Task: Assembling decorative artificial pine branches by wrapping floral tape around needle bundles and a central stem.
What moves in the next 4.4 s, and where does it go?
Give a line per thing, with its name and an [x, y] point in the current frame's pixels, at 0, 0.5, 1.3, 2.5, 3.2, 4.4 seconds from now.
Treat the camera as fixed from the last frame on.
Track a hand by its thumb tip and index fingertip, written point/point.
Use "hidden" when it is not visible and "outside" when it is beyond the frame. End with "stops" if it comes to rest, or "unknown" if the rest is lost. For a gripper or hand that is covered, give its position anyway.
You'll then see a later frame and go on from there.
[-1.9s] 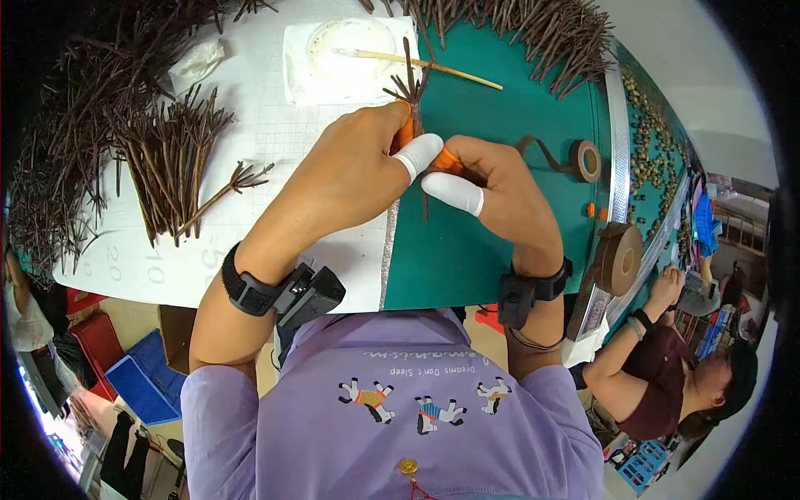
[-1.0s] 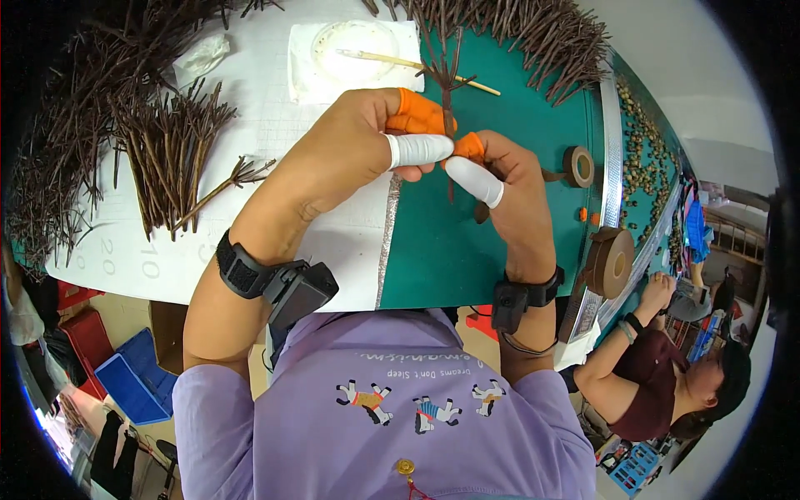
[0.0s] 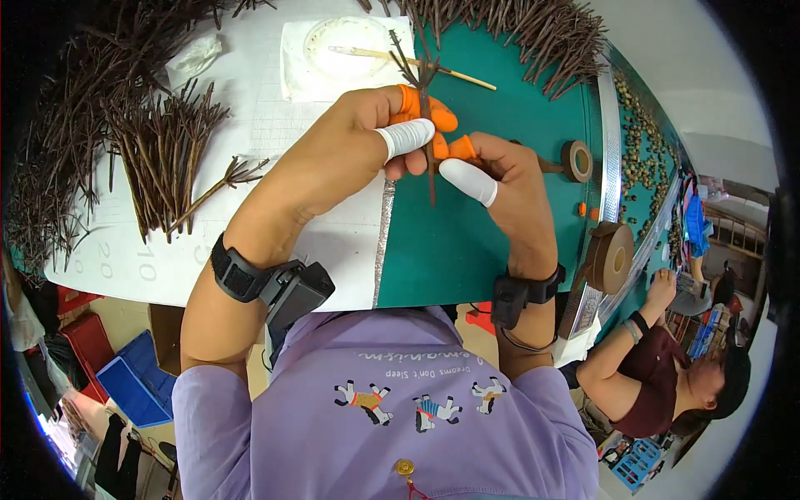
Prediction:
brown artificial branch stem: [425, 112] [433, 96] [416, 101] [431, 106] [414, 111] [410, 101]
left hand: [429, 126]/[442, 130] [439, 112]/[456, 101] [428, 115]/[418, 118] [444, 131]/[433, 124] [437, 118]/[420, 134] [435, 132]/[418, 144]
right hand: [448, 170]/[443, 153] [448, 154]/[432, 154] [450, 156]/[450, 149] [438, 169]/[446, 163] [439, 180]/[438, 167] [451, 170]/[453, 166]

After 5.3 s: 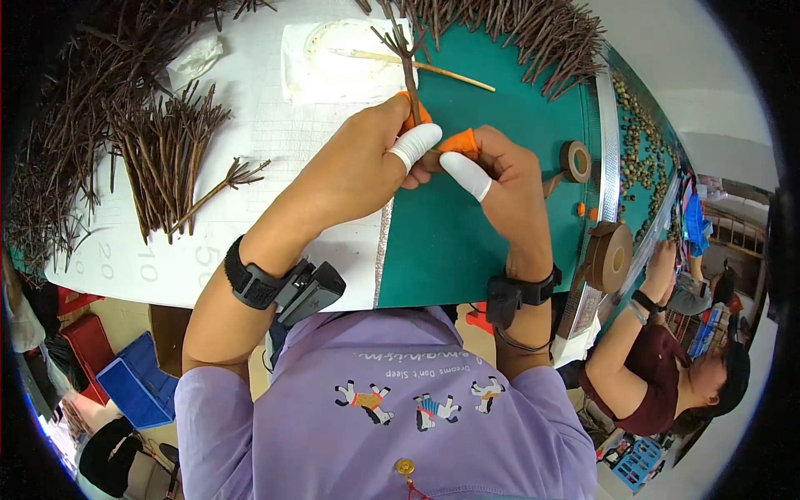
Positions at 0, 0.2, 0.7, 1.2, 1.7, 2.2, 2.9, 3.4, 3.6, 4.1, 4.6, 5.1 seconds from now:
brown artificial branch stem: [411, 90] [418, 86] [407, 98] [443, 85] [478, 108] [464, 100] [413, 49] [532, 134] [515, 121] [528, 158] [401, 56] [352, 81]
left hand: [439, 138]/[429, 142] [434, 137]/[434, 137] [425, 136]/[432, 111] [443, 153]/[432, 112] [416, 160]/[419, 143] [411, 153]/[413, 140] [436, 109]/[435, 115] [514, 177]/[503, 184] [499, 166]/[488, 170] [496, 186]/[490, 172] [455, 96]/[478, 99] [401, 100]/[423, 104]
right hand: [447, 161]/[451, 155] [447, 167]/[451, 157] [439, 168]/[444, 151] [443, 162]/[446, 153] [444, 168]/[441, 154] [439, 159]/[439, 151] [453, 139]/[460, 111] [402, 259]/[402, 209] [421, 264]/[420, 225] [523, 280]/[529, 262] [476, 143]/[499, 123] [442, 125]/[443, 115]

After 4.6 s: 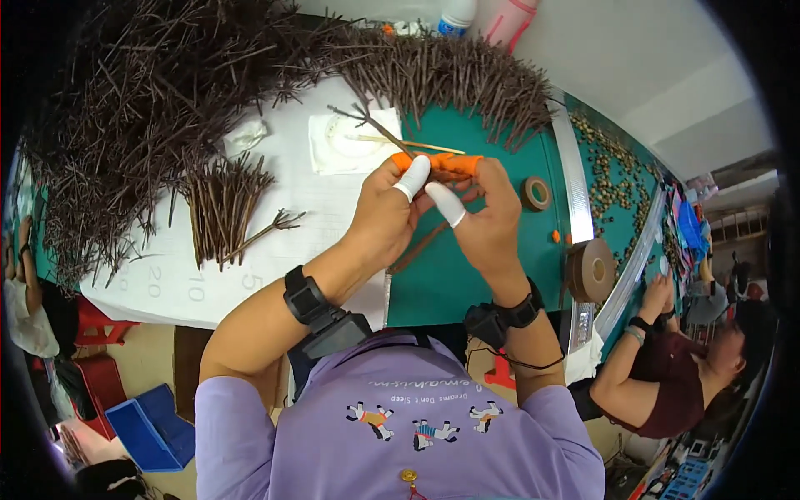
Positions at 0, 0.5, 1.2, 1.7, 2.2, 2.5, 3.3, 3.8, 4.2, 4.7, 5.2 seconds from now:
brown artificial branch stem: [388, 135] [359, 156] [339, 150] [326, 152] [325, 151] [333, 154] [347, 158] [361, 170] [374, 165] [381, 175] [380, 185]
wooden glue brush: [406, 142] [406, 142] [416, 140] [436, 169] [453, 155] [418, 141] [409, 146] stops
left hand: [424, 157]/[441, 157] [393, 166]/[408, 168] [375, 156]/[389, 159] [363, 149]/[376, 151] [359, 151]/[372, 152] [373, 154]/[385, 163] [388, 163]/[398, 172] [399, 172]/[410, 180] [406, 178]/[425, 178] [413, 183]/[435, 185] [409, 178]/[422, 186]
right hand: [443, 186]/[456, 169] [423, 181]/[422, 173] [432, 143]/[430, 134] [477, 174]/[463, 157] [481, 168]/[471, 151] [441, 152]/[439, 133] [419, 194]/[411, 181] [419, 184]/[420, 171] [445, 183]/[451, 165] [442, 204]/[442, 192] [451, 214]/[455, 194]

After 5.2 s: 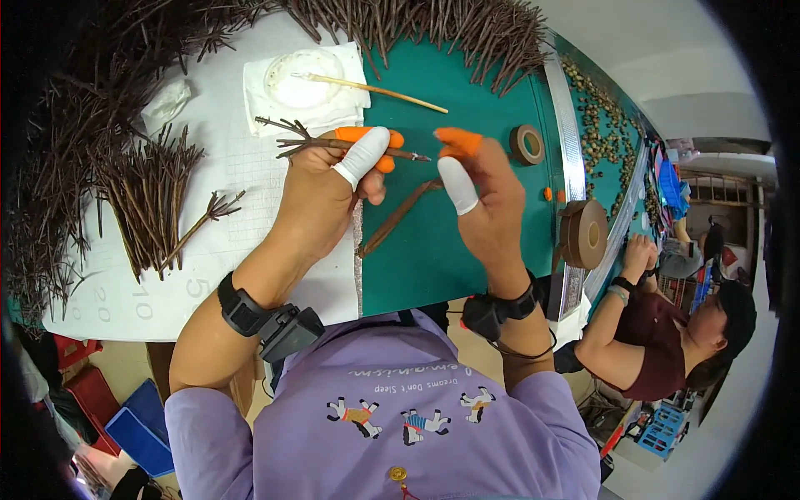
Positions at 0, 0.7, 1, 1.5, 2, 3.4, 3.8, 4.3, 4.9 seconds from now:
brown artificial branch stem: [340, 145] [339, 145] [339, 144] [346, 139] [345, 136] [434, 192] [424, 190] [420, 185] [406, 196]
left hand: [380, 134]/[396, 143] [385, 139]/[396, 153] [382, 134]/[393, 153] [381, 141]/[390, 151] [380, 143]/[389, 140] [433, 213]/[420, 234] [424, 212]/[410, 213] [426, 196]/[423, 208] [414, 193]/[419, 210]
right hand: [435, 177]/[439, 151] [421, 176]/[426, 154] [419, 178]/[425, 156] [414, 168]/[424, 151] [415, 172]/[427, 149] [463, 136]/[438, 128] [464, 115]/[449, 101] [441, 143]/[425, 126] [421, 165]/[407, 147]

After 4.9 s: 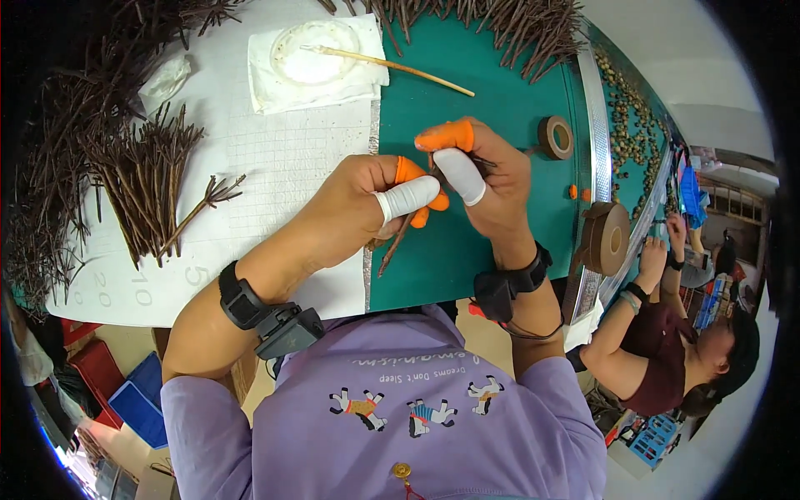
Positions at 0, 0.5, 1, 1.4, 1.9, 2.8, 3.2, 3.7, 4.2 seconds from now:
brown artificial branch stem: [425, 187] [422, 145] [418, 118] [432, 136] [401, 98] [379, 75] [317, 57] [334, 76] [393, 92]
left hand: [434, 184]/[438, 203] [418, 151]/[426, 155] [415, 136]/[418, 130] [441, 157]/[426, 143] [411, 88]/[400, 98] [383, 73]/[390, 74] [315, 64]/[336, 56] [328, 82]/[350, 72] [438, 125]/[422, 100]
right hand: [444, 154]/[428, 133] [487, 117]/[482, 65] [475, 129]/[459, 96] [466, 157]/[459, 121] [456, 162]/[447, 139] [445, 196]/[434, 182] [447, 210]/[439, 190] [447, 174]/[438, 153] [475, 142]/[485, 124]

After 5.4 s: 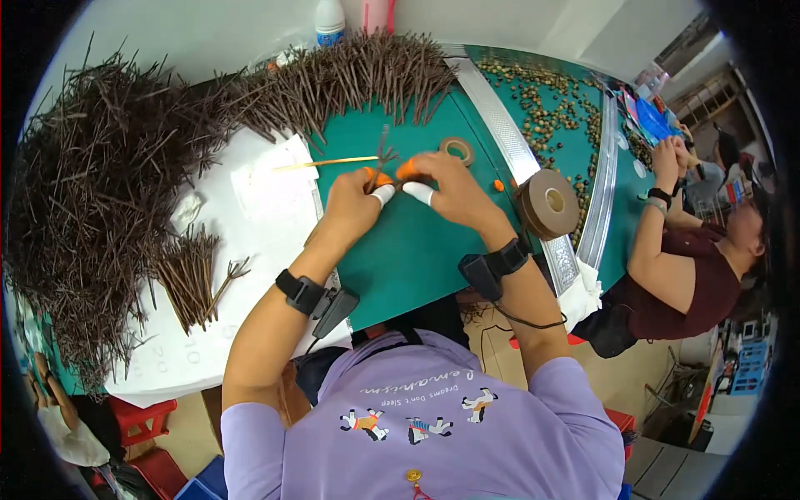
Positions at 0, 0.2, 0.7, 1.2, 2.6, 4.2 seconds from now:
brown artificial branch stem: [378, 175] [366, 182] [296, 231] [305, 229] [336, 222] [278, 188]
small brown floral tape roll: [456, 152] [450, 153] [448, 127] [457, 128] stops
left hand: [391, 191]/[386, 179] [382, 195]/[381, 190] [313, 243]/[319, 242] [322, 241]/[329, 240] [339, 245]/[336, 229] [278, 193]/[290, 180]
right hand: [422, 178]/[419, 167] [456, 145]/[451, 132] [433, 127]/[422, 110] [358, 213]/[363, 208] [420, 188]/[431, 189] [424, 164]/[417, 156]

